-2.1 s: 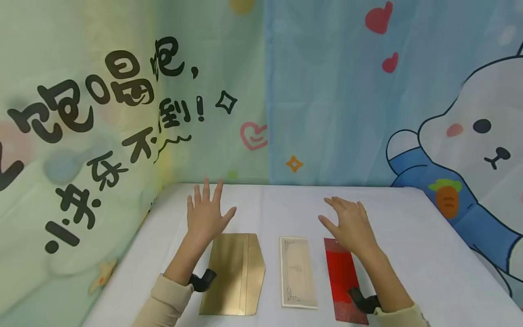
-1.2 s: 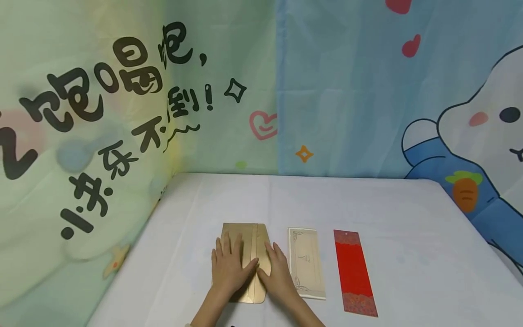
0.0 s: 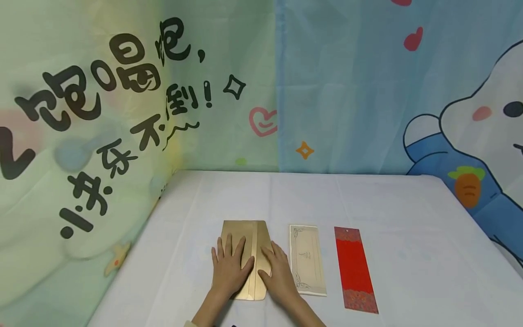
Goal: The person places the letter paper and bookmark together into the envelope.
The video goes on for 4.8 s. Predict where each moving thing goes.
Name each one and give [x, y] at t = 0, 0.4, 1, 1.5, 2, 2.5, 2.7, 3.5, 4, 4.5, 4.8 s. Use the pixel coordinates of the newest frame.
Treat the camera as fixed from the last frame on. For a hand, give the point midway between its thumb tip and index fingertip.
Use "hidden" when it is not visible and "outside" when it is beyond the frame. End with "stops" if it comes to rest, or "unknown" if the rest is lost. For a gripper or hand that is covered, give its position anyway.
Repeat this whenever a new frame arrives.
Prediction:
cream letter paper: [307, 259] [307, 259] [307, 259] [307, 259] [307, 259] [307, 259] [307, 259] [307, 256] [305, 264] [302, 267] [300, 267]
right hand: [271, 254] [272, 248] [272, 249] [272, 247] [273, 247] [301, 237] [311, 244] [317, 245] [317, 247] [316, 256] [312, 256]

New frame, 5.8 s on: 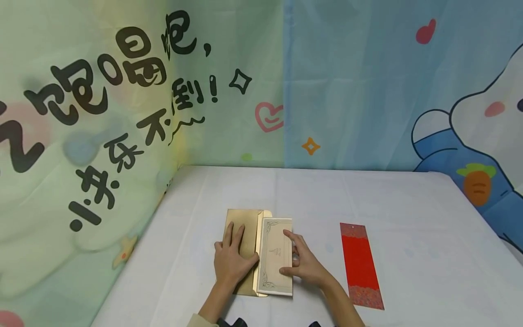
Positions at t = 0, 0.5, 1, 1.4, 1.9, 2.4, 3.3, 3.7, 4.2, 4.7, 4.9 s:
cream letter paper: [275, 255] [272, 256] [273, 253] [271, 253] [264, 255] [263, 256] [261, 255] [260, 254] [258, 251] stops
right hand: [290, 246] [288, 247] [289, 245] [286, 245] [275, 246] [271, 248] [271, 249] [271, 250] [268, 249] stops

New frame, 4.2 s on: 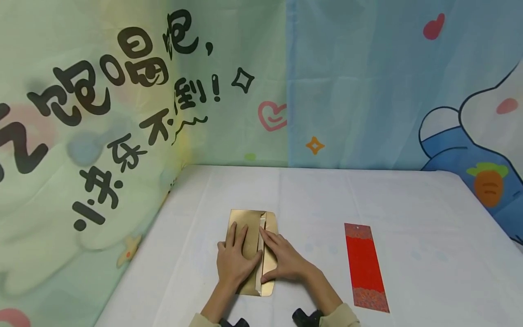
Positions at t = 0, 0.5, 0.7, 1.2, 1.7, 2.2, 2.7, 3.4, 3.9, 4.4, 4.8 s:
right hand: [271, 249] [269, 249] [268, 248] [267, 248] [268, 248] [267, 248] [267, 248] [271, 247] [362, 243] [372, 251] [372, 252]

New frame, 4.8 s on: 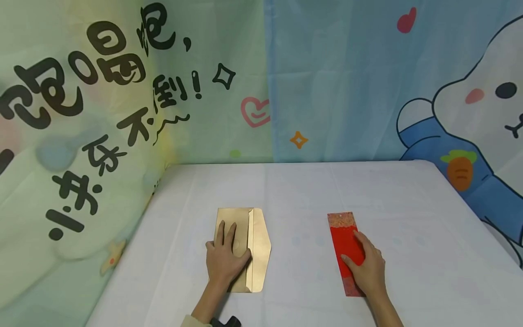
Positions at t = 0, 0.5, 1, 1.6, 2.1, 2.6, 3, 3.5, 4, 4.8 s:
red bookmark: [348, 253] [351, 258] [344, 266] [327, 273] [330, 275] [294, 251] [268, 248] [264, 250] [262, 250] [256, 249]
right hand: [356, 241] [355, 246] [351, 252] [340, 261] [336, 261] [305, 243] [281, 238] [277, 240] [276, 241] [266, 240]

